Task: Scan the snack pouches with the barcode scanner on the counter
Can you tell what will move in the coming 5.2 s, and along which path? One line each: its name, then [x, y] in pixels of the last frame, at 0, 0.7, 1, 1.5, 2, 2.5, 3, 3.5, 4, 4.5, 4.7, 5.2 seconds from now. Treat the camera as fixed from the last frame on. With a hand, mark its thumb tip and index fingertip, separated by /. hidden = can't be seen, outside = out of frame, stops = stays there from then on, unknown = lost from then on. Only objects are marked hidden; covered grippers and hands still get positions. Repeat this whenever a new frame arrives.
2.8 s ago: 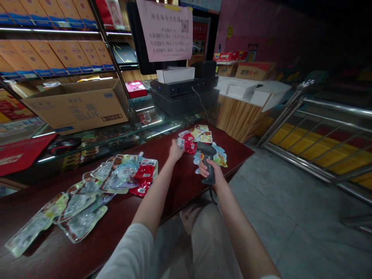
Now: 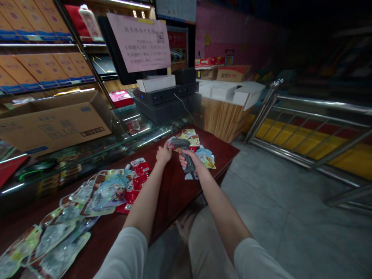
gray barcode scanner: [185, 151] [186, 151] [186, 151] [186, 151] [186, 152] [176, 158] [172, 169] [195, 167] [214, 159] [213, 162] [213, 162] [210, 163]
red snack pouch: [171, 143] [170, 147] [169, 148] [169, 148] [164, 145] [143, 154] [135, 164] [129, 170] [138, 172] [129, 181] stops
blue and purple spouted pouch: [183, 172] [183, 172] [183, 172] [183, 172] [183, 172] [183, 172] [183, 172] [183, 172] [183, 172] [183, 172] [191, 171] [185, 165]
left hand: [171, 146]/[167, 143] [174, 150]/[170, 149] [173, 152]/[166, 146] [173, 152]/[168, 147] [166, 151]/[162, 146] [148, 156]/[145, 153] [139, 167]/[137, 163] [128, 175]/[124, 170] [137, 175]/[135, 165] [189, 171]/[181, 162] [197, 173]/[184, 163] [191, 171]/[179, 158]
right hand: [182, 151]/[179, 152] [183, 151]/[181, 152] [183, 150]/[182, 153] [182, 150]/[179, 151] [183, 150]/[179, 151] [172, 161]/[170, 160] [167, 176]/[169, 174] [188, 172]/[191, 171] [208, 159]/[209, 159] [210, 160]/[208, 160] [209, 160]/[207, 160] [206, 163]/[205, 162]

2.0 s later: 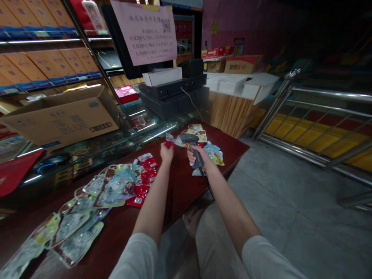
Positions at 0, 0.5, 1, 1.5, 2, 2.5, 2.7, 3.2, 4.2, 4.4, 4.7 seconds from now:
gray barcode scanner: [193, 147] [184, 153] [180, 164] [203, 163] [222, 155] [221, 158] [221, 158] [218, 159] [198, 168] [189, 158] [184, 164]
red snack pouch: [170, 140] [150, 149] [142, 159] [137, 165] [145, 167] [137, 175] stops
blue and purple spouted pouch: [192, 168] [192, 168] [192, 168] [192, 168] [192, 168] [192, 168] [199, 167] [193, 161] [160, 157] [157, 156] [155, 153]
left hand: [172, 146]/[168, 141] [155, 151]/[152, 148] [146, 161]/[145, 158] [136, 170]/[132, 164] [145, 169]/[143, 159] [196, 167]/[188, 158] [204, 168]/[191, 158] [198, 167]/[185, 153] [171, 159]/[164, 152] [169, 158]/[162, 151] [167, 157]/[162, 150]
right hand: [190, 145]/[186, 147] [180, 156]/[177, 155] [175, 172]/[176, 169] [196, 168]/[199, 167] [216, 155]/[217, 155] [218, 156]/[216, 155] [218, 156]/[215, 156] [214, 159]/[212, 158] [190, 171]/[190, 168] [182, 163]/[183, 161] [176, 168]/[179, 166]

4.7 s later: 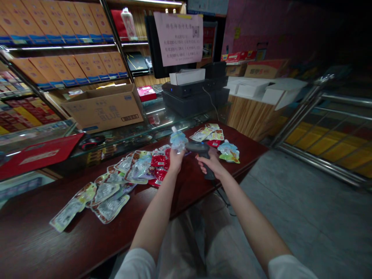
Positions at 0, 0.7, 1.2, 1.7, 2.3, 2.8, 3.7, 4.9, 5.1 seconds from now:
gray barcode scanner: [203, 155] [210, 141] [216, 140] [220, 138] [220, 139] [211, 145] [211, 146] [236, 132] [237, 132]
blue and purple spouted pouch: [179, 140] [168, 151] [171, 151] [172, 160] stops
yellow and clear snack pouch: [200, 134] [200, 134] [200, 134] [203, 135] [194, 141] [172, 142] [162, 145] [151, 155] [151, 155]
left hand: [186, 149]/[181, 143] [173, 153]/[159, 144] [173, 154]/[167, 145] [201, 141]/[199, 135] [195, 149]/[186, 141] [174, 148]/[172, 145] [163, 151]/[156, 144] [190, 156]/[185, 151] [209, 146]/[206, 140]
right hand: [195, 158]/[197, 157] [208, 141]/[205, 143] [217, 138]/[211, 139] [221, 137]/[215, 137] [220, 137]/[215, 137] [210, 146]/[202, 147] [209, 147]/[202, 148] [233, 129]/[230, 131] [234, 130]/[231, 130]

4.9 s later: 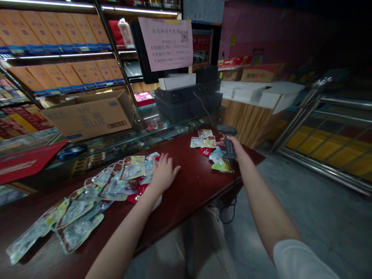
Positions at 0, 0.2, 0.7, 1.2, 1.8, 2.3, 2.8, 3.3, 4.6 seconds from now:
gray barcode scanner: [228, 139] [230, 139] [216, 134] [205, 144] [204, 157] [193, 165] [192, 168] [215, 156] [216, 157]
yellow and clear snack pouch: [203, 142] [203, 142] [200, 146] [190, 160] [171, 162] [160, 160] [150, 158] [142, 164] [143, 165]
blue and green spouted pouch: [220, 160] [220, 160] [220, 160] [220, 160] [220, 160] [220, 160] [220, 160] [220, 160] [180, 164]
left hand: [177, 166]/[173, 160] [199, 155]/[197, 148] [203, 158]/[199, 150] [188, 170]/[182, 161] [174, 168]/[167, 162] unknown
right hand: [226, 136]/[222, 138] [227, 137]/[224, 137] [214, 133]/[211, 136] [202, 141]/[201, 145] [199, 157]/[199, 158] [190, 167]/[187, 166] [189, 171]/[188, 172] [212, 158]/[207, 158] [214, 156]/[211, 157]

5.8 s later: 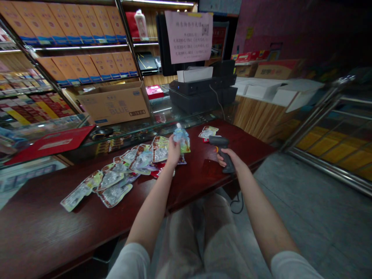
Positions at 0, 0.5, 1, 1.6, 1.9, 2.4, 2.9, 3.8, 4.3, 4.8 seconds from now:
gray barcode scanner: [223, 150] [230, 132] [221, 132] [225, 133] [228, 132] [227, 132] [200, 147] [204, 149] [229, 139] [233, 143]
blue and green spouted pouch: [181, 139] [165, 152] [166, 155] stops
yellow and clear snack pouch: [208, 133] [208, 133] [208, 133] [210, 132] [210, 132] [186, 128] [159, 133] [163, 144] [163, 146] [159, 149]
red snack pouch: [207, 140] [207, 140] [207, 140] [207, 140] [207, 140] [207, 140] [207, 140] [207, 140] [207, 140] [214, 139]
left hand: [179, 142]/[176, 134] [155, 149]/[153, 144] [184, 145]/[186, 142] unknown
right hand: [220, 150]/[216, 151] [231, 130]/[224, 132] [219, 131]/[217, 132] [222, 133]/[222, 134] [226, 132]/[223, 132] [225, 133]/[220, 132] [199, 151]/[195, 151] [202, 153]/[198, 152] [225, 141]/[225, 143] [229, 142]/[228, 144]

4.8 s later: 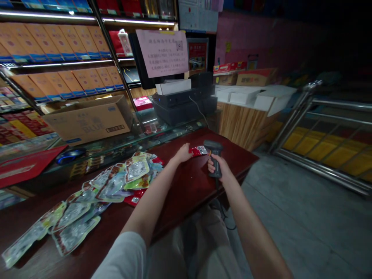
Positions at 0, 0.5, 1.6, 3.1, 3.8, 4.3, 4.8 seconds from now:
gray barcode scanner: [214, 155] [215, 154] [173, 182] [127, 175] [118, 177] [132, 182] [141, 187]
yellow and clear snack pouch: [137, 167] [137, 167] hidden hidden [148, 163] [183, 144] [179, 149]
red snack pouch: [198, 151] [189, 147] [139, 159] [115, 187] stops
left hand: [193, 154]/[192, 145] [191, 152]/[185, 148] [144, 160]/[142, 154] [125, 178]/[133, 173] [117, 178]/[130, 182] [132, 183]/[142, 189] [142, 187]/[149, 192]
right hand: [210, 155]/[210, 156] [211, 153]/[210, 154] [168, 190]/[167, 187] [125, 192]/[137, 181] [150, 165]/[152, 159] [184, 148]/[186, 141] [181, 146]/[182, 144]

